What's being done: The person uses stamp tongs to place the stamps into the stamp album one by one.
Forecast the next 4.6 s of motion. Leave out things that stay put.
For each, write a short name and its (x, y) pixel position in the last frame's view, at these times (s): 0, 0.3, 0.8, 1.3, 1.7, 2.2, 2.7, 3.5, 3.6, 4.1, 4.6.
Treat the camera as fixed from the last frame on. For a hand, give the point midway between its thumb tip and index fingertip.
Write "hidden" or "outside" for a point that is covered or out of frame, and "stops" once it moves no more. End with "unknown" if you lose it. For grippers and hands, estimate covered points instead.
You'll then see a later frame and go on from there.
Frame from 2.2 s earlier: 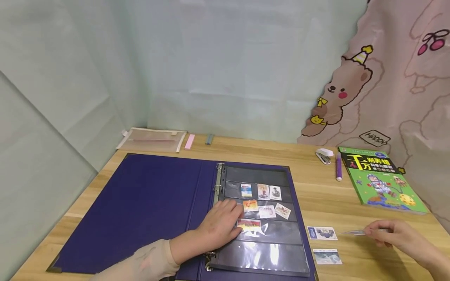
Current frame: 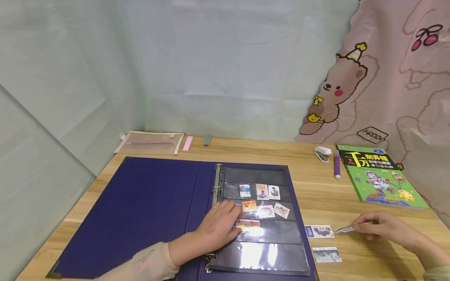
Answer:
metal stamp tongs: (352, 228) (358, 227) (352, 227) (352, 225) (357, 222) (357, 211) (344, 204) (316, 199) (314, 199) (305, 201) (301, 207)
white stamp with dark artifact picture and blue label: (319, 231) (320, 231) (320, 231) (320, 232) (323, 228) (323, 217) (309, 210) (284, 207) (282, 208) (274, 211) (274, 218)
right hand: (351, 228) (358, 228) (351, 228) (350, 225) (356, 222) (356, 211) (339, 203) (312, 199) (309, 200) (299, 203) (297, 207)

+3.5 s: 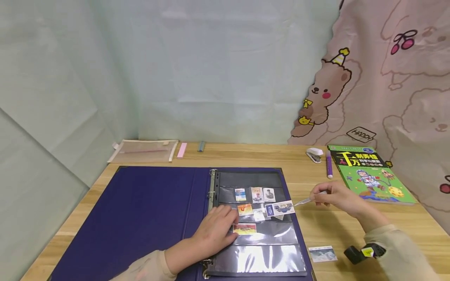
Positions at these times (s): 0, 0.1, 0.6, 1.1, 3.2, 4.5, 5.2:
metal stamp tongs: (310, 199) (308, 199) (300, 201) (296, 207) (295, 206) (297, 203) (307, 198)
white stamp with dark artifact picture and blue label: (280, 208) (278, 209) (270, 213) (270, 220) (273, 232) stops
right hand: (306, 199) (303, 200) (294, 203) (292, 208) (294, 204) (296, 202) (306, 199)

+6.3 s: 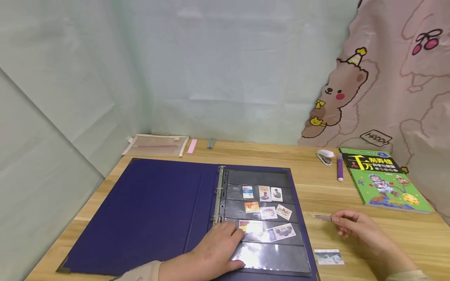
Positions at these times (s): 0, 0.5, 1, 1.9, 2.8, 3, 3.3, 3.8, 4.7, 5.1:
metal stamp tongs: (330, 218) (331, 215) (330, 217) (339, 225) (369, 251) (370, 251) (365, 250) (359, 249) (364, 238) (366, 232)
gray-blue landscape stamp: (329, 257) (329, 257) (329, 257) (329, 257) (329, 257) (329, 257) (329, 257) (327, 256) (329, 244) (330, 239)
right hand: (326, 221) (327, 219) (327, 220) (336, 228) (369, 251) (370, 252) (366, 251) (358, 249) unknown

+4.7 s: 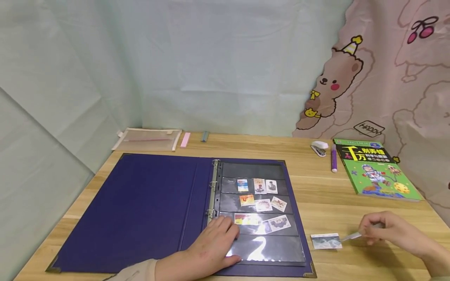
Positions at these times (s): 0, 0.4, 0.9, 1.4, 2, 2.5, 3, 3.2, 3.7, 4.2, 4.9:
metal stamp tongs: (357, 228) (359, 223) (342, 211) (317, 207) (292, 209) (282, 212) (279, 219) (279, 222) (278, 227) (280, 228) (282, 222)
gray-blue landscape stamp: (324, 235) (325, 230) (308, 220) (287, 220) (264, 223) (253, 225) (252, 233) (253, 237) (256, 244) stops

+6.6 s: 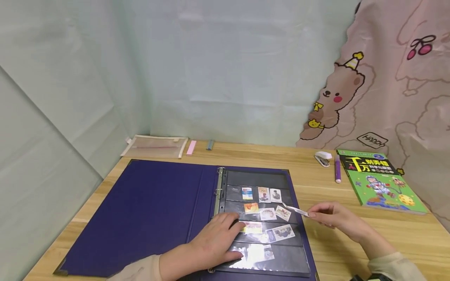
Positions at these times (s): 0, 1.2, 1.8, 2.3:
metal stamp tongs: (303, 212) (333, 213) (335, 213) (339, 218)
right hand: (304, 217) (332, 218) stops

